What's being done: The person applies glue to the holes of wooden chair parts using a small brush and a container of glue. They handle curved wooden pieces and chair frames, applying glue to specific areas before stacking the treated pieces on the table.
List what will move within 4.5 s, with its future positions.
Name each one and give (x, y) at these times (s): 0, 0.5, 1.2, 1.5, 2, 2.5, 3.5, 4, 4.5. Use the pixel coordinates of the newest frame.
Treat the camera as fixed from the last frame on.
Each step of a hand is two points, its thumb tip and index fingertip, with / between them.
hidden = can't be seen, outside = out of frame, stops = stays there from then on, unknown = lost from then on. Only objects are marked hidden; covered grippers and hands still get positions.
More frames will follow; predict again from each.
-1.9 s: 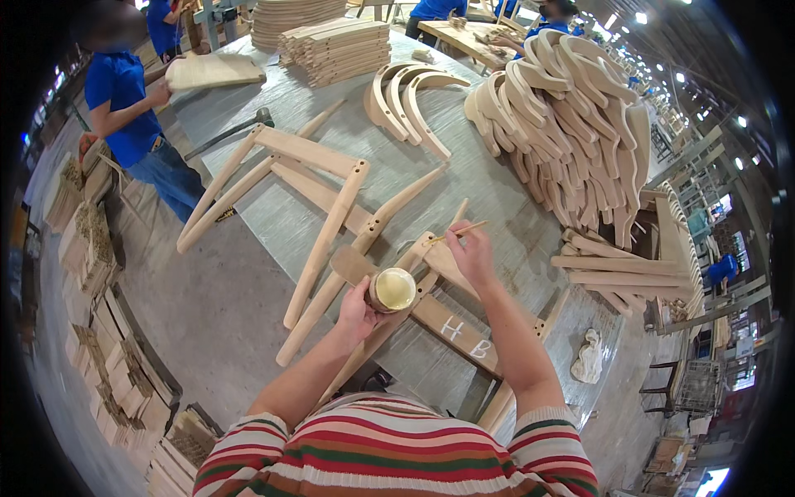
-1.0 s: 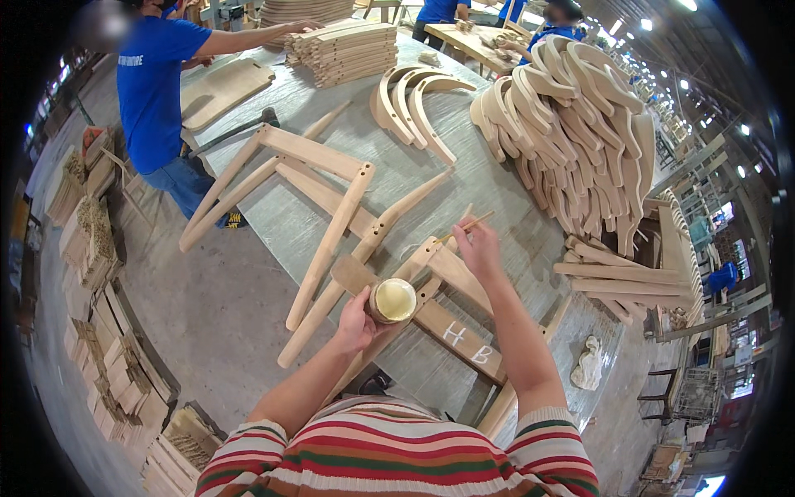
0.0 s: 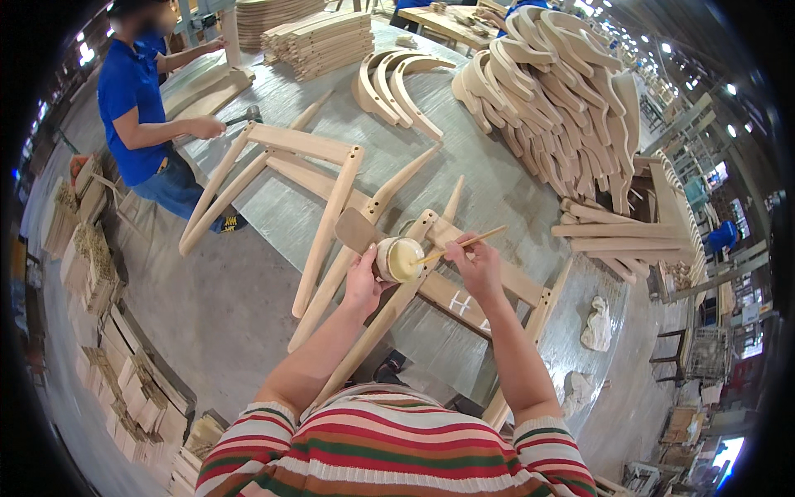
round glue container with brown flap: (400, 260) (401, 261) (412, 264) (397, 287) (389, 316) (390, 317) (385, 325) (417, 304) (490, 304)
thin wooden glue brush: (462, 245) (467, 271) (473, 278) (485, 259) (453, 259) (453, 253) (446, 263) (484, 308) (540, 331)
left hand: (373, 245)/(381, 245) (371, 248)/(386, 247) (386, 251)/(399, 249) (372, 273)/(385, 272) (365, 302)/(377, 300) (364, 301)/(381, 301) (362, 309)/(371, 304) (392, 285)/(398, 281) (469, 285)/(479, 285)
right hand: (451, 245)/(453, 246) (472, 268)/(472, 272) (479, 272)/(475, 277) (484, 252)/(483, 259) (444, 260)/(449, 263) (441, 255)/(447, 257) (435, 269)/(439, 266) (473, 302)/(474, 309) (550, 331)/(548, 335)

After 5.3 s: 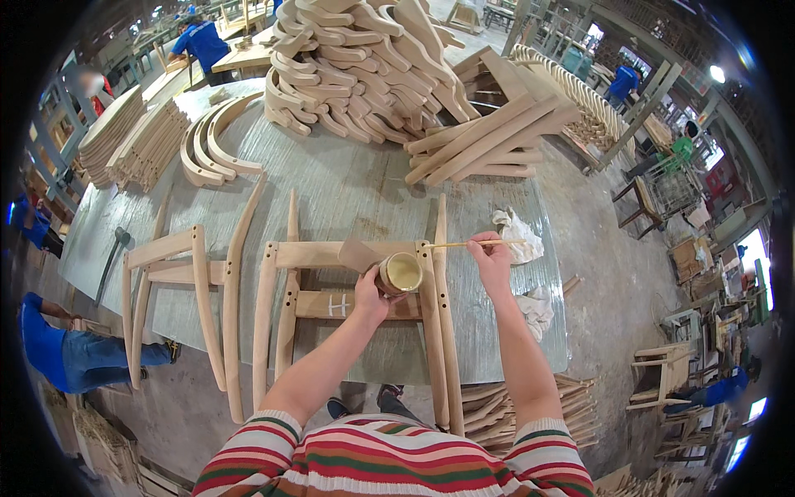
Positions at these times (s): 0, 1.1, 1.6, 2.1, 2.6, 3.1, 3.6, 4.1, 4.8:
round glue container with brown flap: (400, 275) (381, 293) (378, 298) (374, 302) (380, 287) (405, 279) (421, 280) (423, 285) (403, 306)
thin wooden glue brush: (473, 242) (444, 225) (447, 230) (442, 233) (456, 234) (461, 280) (478, 291) (500, 287) (477, 291)
left hand: (376, 266)/(381, 261) (356, 289)/(371, 284) (354, 292)/(367, 288) (351, 297)/(366, 292) (355, 279)/(360, 275) (375, 268)/(380, 262) (393, 269)/(399, 265) (397, 275)/(408, 272) (379, 298)/(395, 295)
right hand: (471, 243)/(473, 242) (437, 233)/(441, 231) (440, 234)/(446, 233) (435, 239)/(439, 239) (444, 236)/(451, 239) (467, 270)/(466, 274) (485, 285)/(482, 292) (508, 282)/(506, 285) (472, 290)/(476, 289)

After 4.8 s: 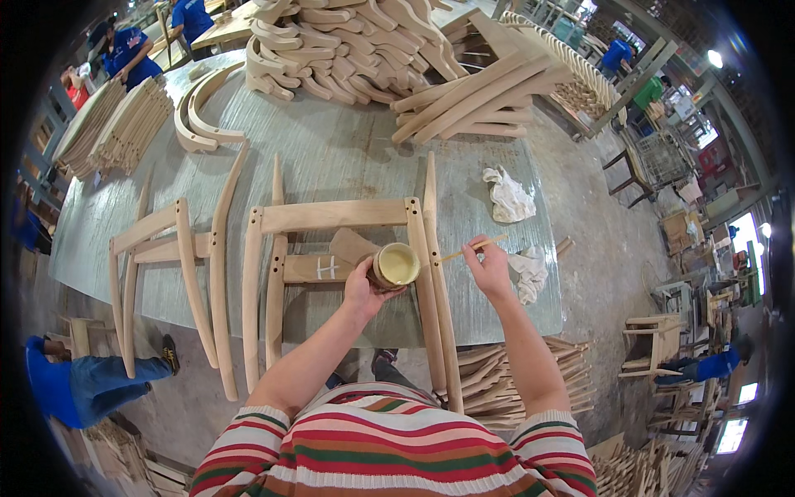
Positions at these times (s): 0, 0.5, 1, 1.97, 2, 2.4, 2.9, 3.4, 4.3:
round glue container with brown flap: (395, 266) (392, 271) (389, 276) (410, 259) (423, 258) (476, 261) stops
thin wooden glue brush: (472, 247) (460, 240) (459, 254) (503, 259) (516, 264) (515, 292) (493, 284) stops
unmarked wooden chair frame: (163, 248) (163, 248) (163, 248) (163, 248) (163, 248) (163, 248) (163, 248) (158, 260) (153, 262)
right hand: (466, 248)/(470, 247) (453, 242)/(457, 242) (452, 254)/(456, 254) (506, 267)/(505, 264) (518, 267)/(518, 264) (528, 300)/(522, 295) (482, 292)/(475, 290) (454, 292)/(457, 288) (455, 290)/(460, 291)

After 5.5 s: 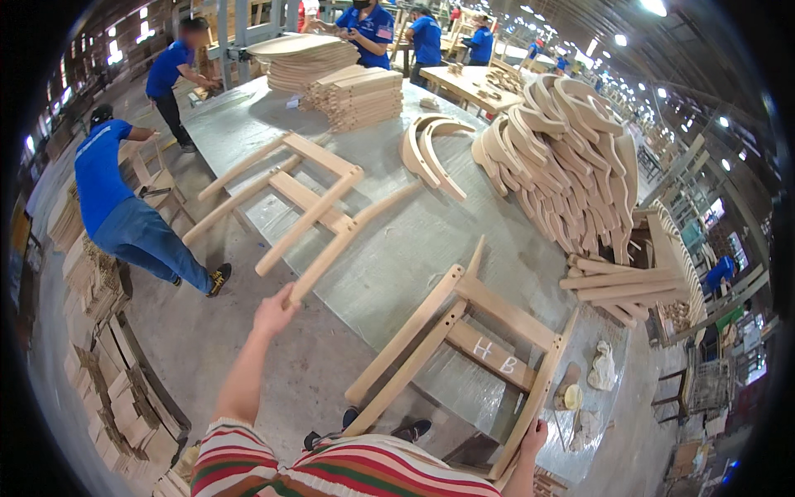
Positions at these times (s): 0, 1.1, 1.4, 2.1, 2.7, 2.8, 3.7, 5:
wooden chair frame marked HB: (483, 349) (406, 285) (407, 286) (384, 256) (392, 258) stops
unmarked wooden chair frame: (302, 193) (278, 177) (283, 179) (289, 160) stops
crumpled grayish-white rag: (585, 429) (585, 429) (585, 429) (585, 429) (585, 429) (585, 429) (604, 422) (604, 366)
crumpled white rag: (602, 368) (602, 368) (602, 368) (602, 368) (602, 368) (602, 368) (613, 356) (601, 355)
left hand: (299, 305)/(292, 282) (269, 294)/(266, 301) (274, 293)/(263, 273) (255, 237)/(243, 215) (535, 350)/(536, 344) (556, 362)/(558, 353) (598, 364)/(611, 355) (592, 361)/(593, 342)
right hand: (536, 414)/(535, 418) (469, 357)/(473, 362) (469, 360)/(474, 362) (414, 353)/(416, 350) (559, 429)/(577, 423) (553, 427)/(569, 421) (613, 430)/(615, 427) (552, 430)/(561, 424)

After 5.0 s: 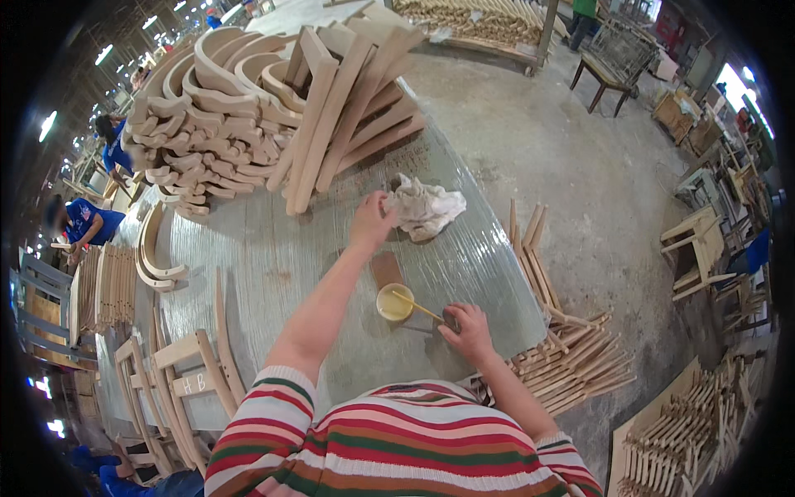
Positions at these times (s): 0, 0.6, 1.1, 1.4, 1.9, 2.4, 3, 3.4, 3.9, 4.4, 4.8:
round glue container with brown flap: (395, 302) (407, 315) (423, 307) (435, 295) (457, 261) (458, 260) (458, 260) (468, 271) (418, 295) (405, 295) (393, 309)
thin wooden glue brush: (422, 309) (442, 307) (447, 317) (461, 285) (496, 274) (487, 284) (495, 266) (503, 272) (472, 274) (424, 276) (417, 297)
left hand: (405, 222)/(390, 201) (390, 274)/(386, 268) (395, 268)/(390, 258) (411, 252)/(409, 244) (435, 223)/(428, 211) (345, 302)/(342, 307) (436, 239)/(435, 243) (456, 241)/(451, 246) (397, 257)/(401, 257) (382, 257)/(387, 251) (377, 269)/(385, 264)
right hand: (443, 330)/(449, 311) (473, 309)/(470, 303) (466, 323)/(468, 323) (482, 289)/(481, 287) (519, 284)/(515, 279) (501, 307)/(500, 293) (487, 268)/(487, 262) (490, 275)/(489, 269) (468, 278)/(466, 272) (406, 284)/(409, 282) (430, 296)/(428, 292)

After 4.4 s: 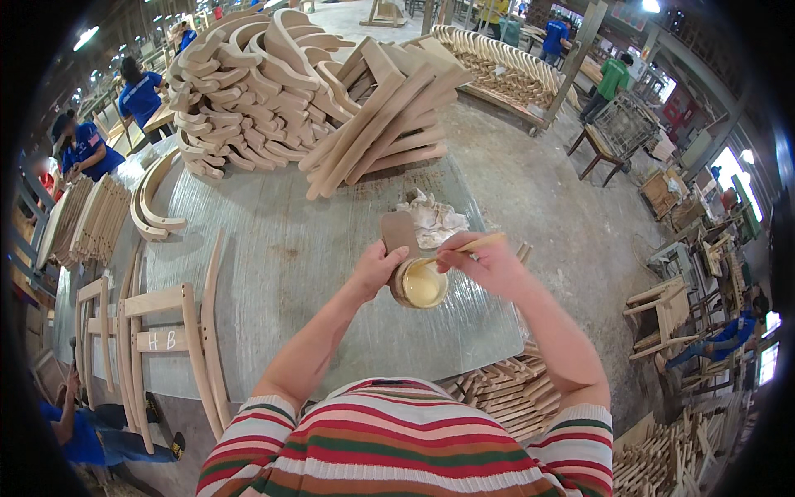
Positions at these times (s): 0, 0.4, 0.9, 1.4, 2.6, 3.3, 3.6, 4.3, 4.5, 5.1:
round glue container with brown flap: (420, 283) (410, 291) (409, 293) (421, 284) (441, 266) stops
thin wooden glue brush: (465, 250) (463, 259) (474, 262) (508, 261) (468, 302) hidden hidden hidden hidden hidden
curved wooden chair backrest: hidden hidden hidden hidden (280, 59) (225, 44) (237, 37) (254, 39) (230, 50) (237, 48)
left hand: (404, 248)/(407, 246) (402, 255)/(405, 254) (406, 259)/(407, 261) (421, 254)/(420, 262) (269, 204)/(263, 195) (200, 197)/(204, 192) (187, 232)/(192, 231) (197, 114)/(207, 115) (211, 80)/(215, 84) (221, 140)/(227, 139)
right hand: (442, 259)/(442, 260) (463, 270)/(463, 265) (471, 274)/(478, 268) (512, 272)/(515, 269) (402, 328)/(406, 316) (207, 68)/(217, 60) (223, 68)/(226, 58) (252, 62)/(243, 52) (208, 61)/(202, 39) (205, 67)/(227, 45)

